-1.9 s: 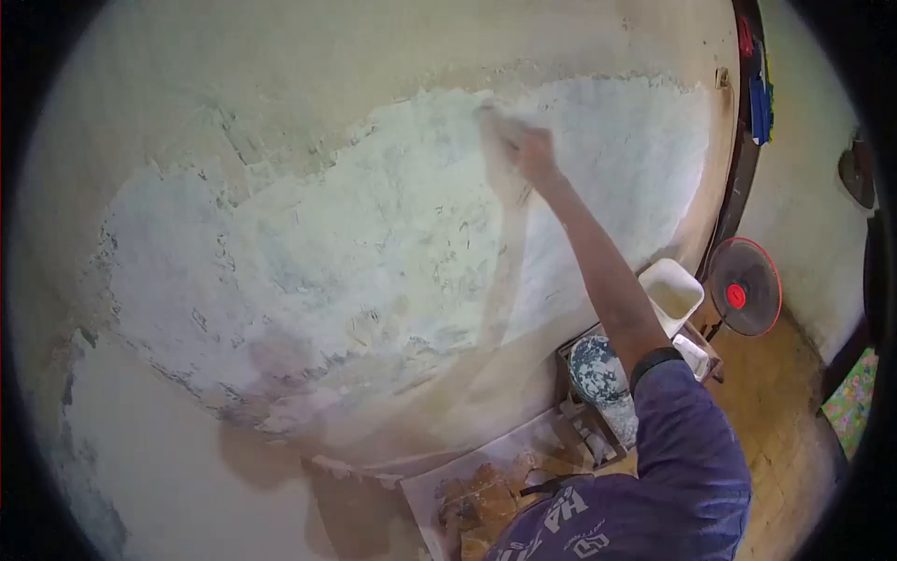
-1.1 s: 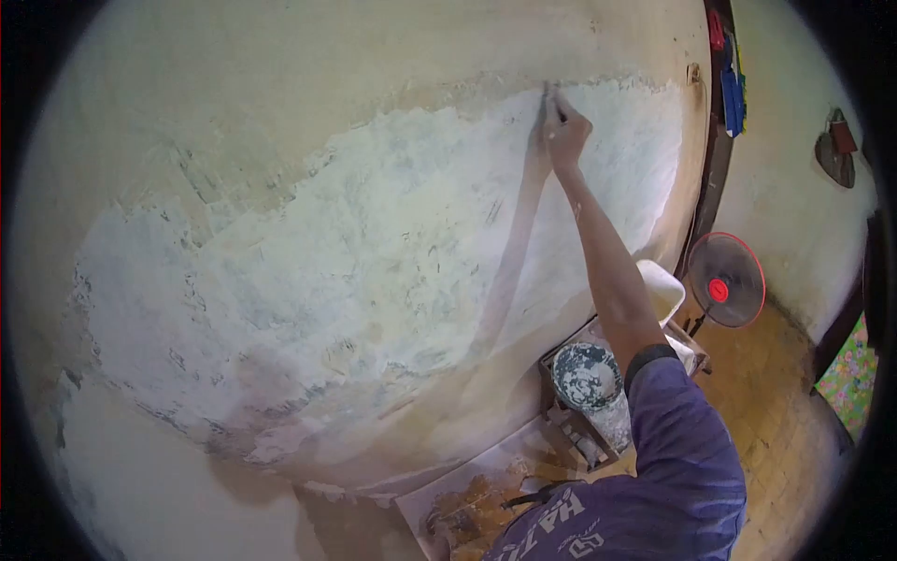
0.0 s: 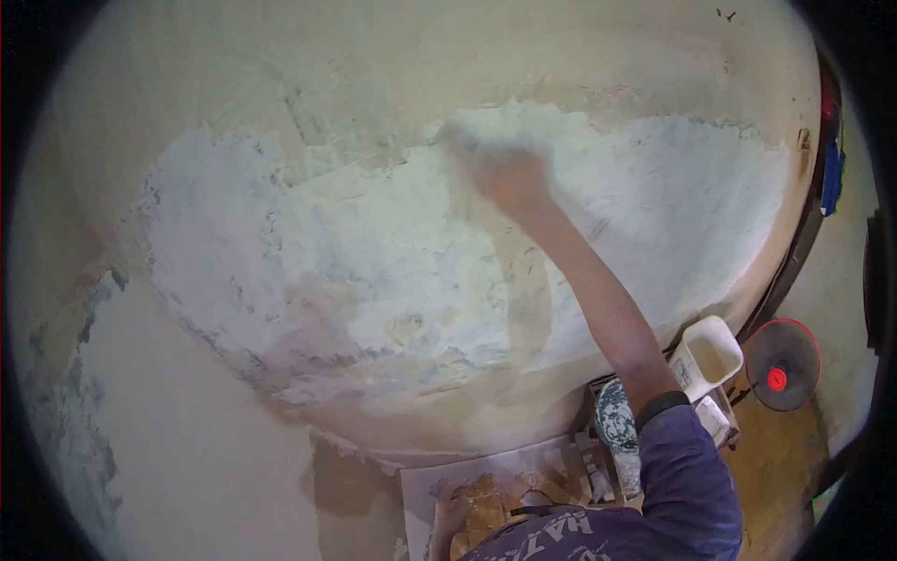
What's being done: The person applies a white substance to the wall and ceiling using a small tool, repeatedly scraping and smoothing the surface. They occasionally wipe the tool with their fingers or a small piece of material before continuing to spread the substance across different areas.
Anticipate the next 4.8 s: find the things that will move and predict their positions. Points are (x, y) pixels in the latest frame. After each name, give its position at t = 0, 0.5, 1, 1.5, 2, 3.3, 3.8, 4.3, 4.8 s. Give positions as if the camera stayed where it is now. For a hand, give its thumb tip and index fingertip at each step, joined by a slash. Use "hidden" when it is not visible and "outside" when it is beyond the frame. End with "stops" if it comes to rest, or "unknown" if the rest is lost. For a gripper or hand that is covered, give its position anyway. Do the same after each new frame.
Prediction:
small white-dusted sandpaper piece: (457, 140) (376, 187) (416, 386) (451, 458) (452, 500) (348, 551) (232, 409) (233, 419) (156, 353)
left hand: (462, 497)/(462, 486) (442, 524)/(439, 512) (422, 517)/(413, 499) (459, 472)/(456, 459) (455, 509)/(452, 512) outside outside (201, 534)/(177, 547) (206, 538)/(181, 548)
right hand: (484, 161)/(458, 139) (403, 207)/(383, 195) (411, 383)/(403, 376) (458, 461)/(459, 455) (447, 503)/(450, 500) (342, 550)/(343, 546) (234, 411)/(230, 409) (234, 419)/(226, 416) (165, 347)/(157, 343)

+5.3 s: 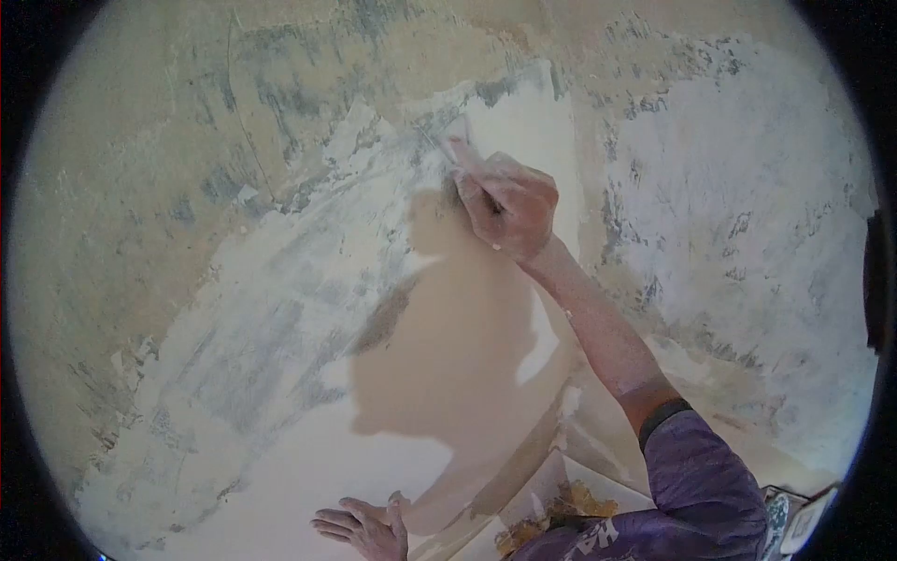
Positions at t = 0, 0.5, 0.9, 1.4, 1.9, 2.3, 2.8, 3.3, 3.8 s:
small white-dusted sandpaper piece: (462, 151) (494, 132) (506, 120) (514, 120) (543, 101) (551, 82) (551, 160) (548, 189) (555, 287)
left hand: (397, 504)/(335, 496) (401, 505)/(334, 495) (409, 494)/(332, 499) (408, 495)/(328, 505) (404, 493)/(327, 506) (403, 488)/(326, 499) (403, 488)/(327, 495) (404, 489)/(330, 492) (410, 511)/(339, 516)
right hand: (474, 173)/(466, 164) (481, 151)/(479, 134) (507, 155)/(503, 125) (528, 138)/(522, 126) (550, 97)/(549, 88) (550, 97)/(548, 79) (543, 184)/(550, 162) (549, 223)/(554, 202) (566, 307)/(556, 291)

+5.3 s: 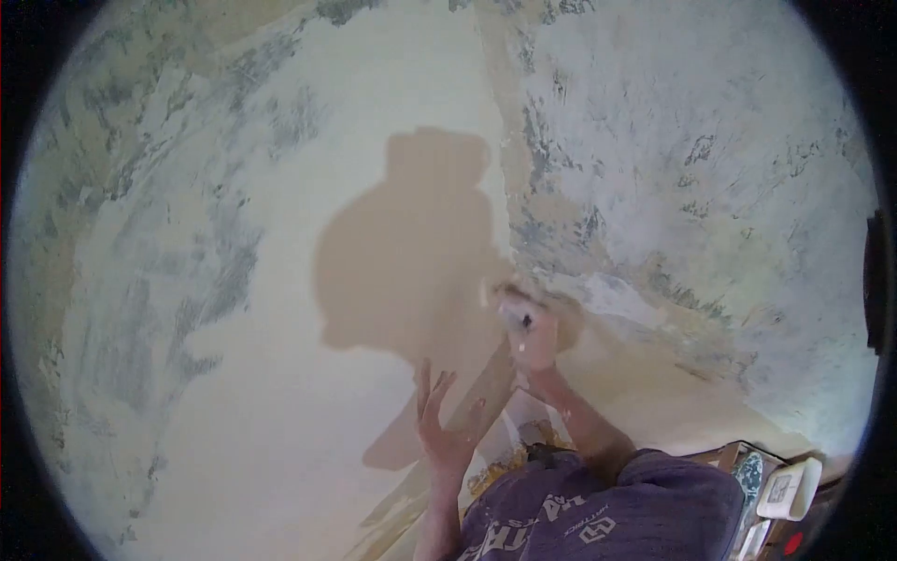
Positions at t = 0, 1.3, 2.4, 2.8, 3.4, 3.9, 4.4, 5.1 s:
small white-dusted sandpaper piece: (502, 302) (499, 311) (460, 333) (425, 334) (444, 307) (478, 296) (511, 290) (496, 230)
left hand: (476, 401)/(456, 380) (443, 463)/(435, 454) (397, 521)/(389, 515) (390, 534)/(382, 526) (389, 533)/(381, 524) (398, 499)/(393, 491) (386, 500)/(379, 492) (285, 472)/(248, 472)
right hand: (508, 313)/(504, 300) (505, 329)/(497, 308) (468, 359)/(457, 338) (443, 353)/(428, 330) (463, 331)/(456, 311) (481, 319)/(475, 299) (510, 306)/(512, 285) (503, 246)/(496, 227)

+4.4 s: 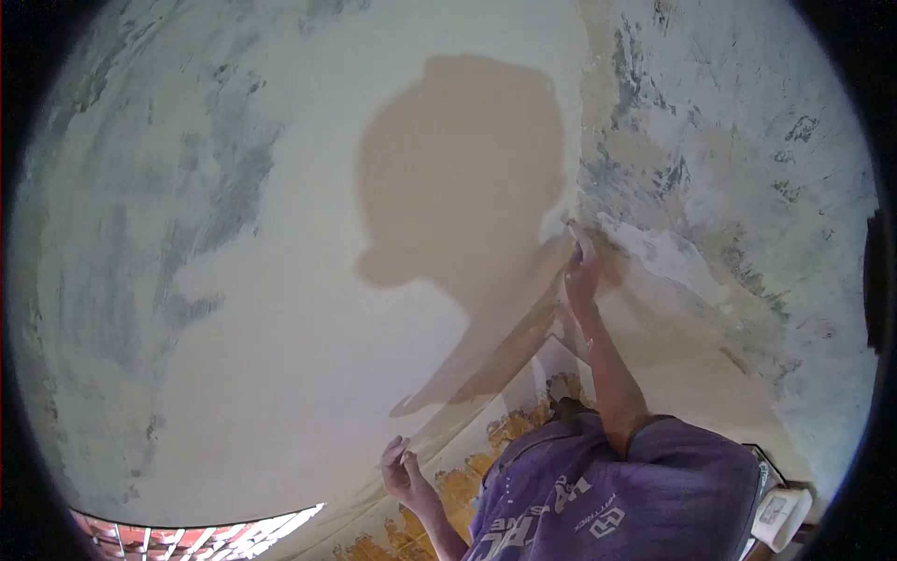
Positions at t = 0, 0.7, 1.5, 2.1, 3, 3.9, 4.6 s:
small white-dusted sandpaper piece: (572, 233) (575, 162) (529, 109) (520, 188) (470, 112) (511, 251) (452, 247)
left hand: (410, 454)/(404, 445) (301, 428)/(260, 427) (312, 388)/(242, 396) (313, 406)/(244, 425) (359, 447)/(310, 438) (378, 473)/(358, 461) (384, 496)/(373, 490)
right hand: (568, 250)/(573, 228) (581, 181)/(575, 158) (554, 177)/(525, 111) (540, 240)/(515, 188) (504, 171)/(463, 111) (531, 289)/(511, 260) (477, 290)/(438, 266)

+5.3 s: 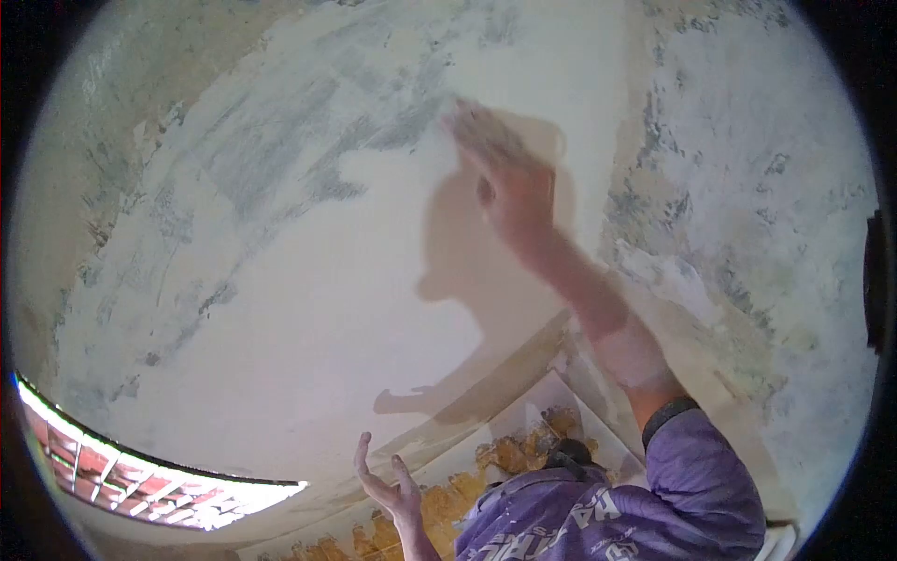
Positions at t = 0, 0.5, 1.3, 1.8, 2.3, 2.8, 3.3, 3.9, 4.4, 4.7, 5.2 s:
small white-dusted sandpaper piece: (460, 121) (479, 262) (494, 253) (501, 324) (472, 121) (506, 328) (530, 235) (481, 35) (523, 342) (553, 56) (541, 345)
left hand: (394, 461)/(366, 442) (446, 442)/(427, 427) (525, 431)/(515, 421) (513, 449)/(502, 440) (505, 429)/(501, 417) (496, 444)/(491, 431) (519, 441)/(516, 420) (515, 427)/(513, 404) (479, 454)/(473, 434) (492, 440)/(489, 418) (524, 423)/(503, 402)
right hand: (480, 178)/(446, 122) (496, 295)/(469, 277) (508, 278)/(492, 260) (509, 335)/(488, 329) (505, 144)/(481, 129) (528, 337)/(503, 334) (538, 252)/(519, 235) (509, 82)/(492, 55) (540, 349)/(516, 346) (570, 98)/(566, 76) (560, 354)/(542, 348)

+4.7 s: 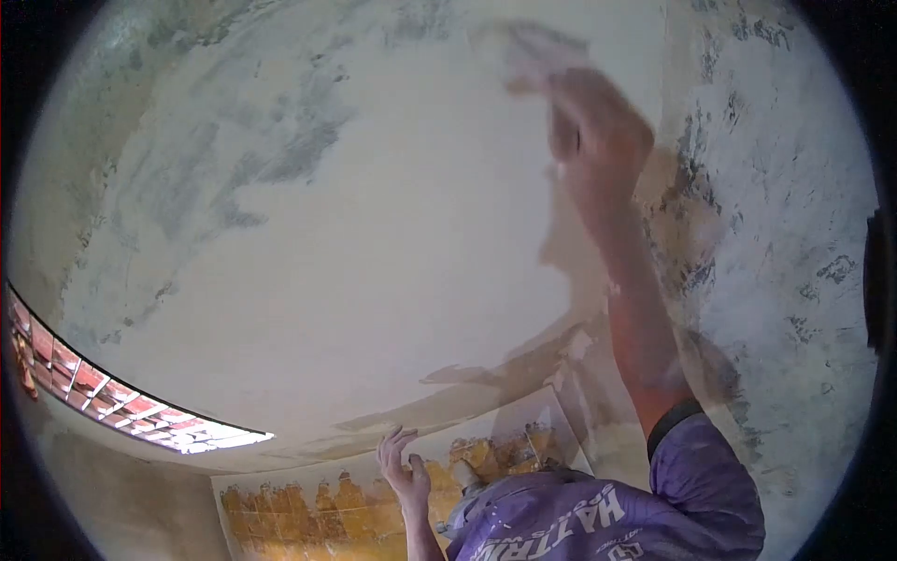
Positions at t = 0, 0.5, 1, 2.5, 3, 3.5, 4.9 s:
small white-dusted sandpaper piece: (516, 50) (519, 371) (568, 409) outside (613, 33) (646, 51) (626, 189)
left hand: (413, 460)/(414, 439) (444, 457)/(426, 431) (500, 215)/(488, 154) unknown
right hand: (543, 111)/(529, 81) (535, 387)/(519, 375) (567, 414)/(564, 407) (517, 38)/(502, 7) (595, 59)/(594, 40) (616, 71)/(614, 57) (612, 194)/(620, 182)

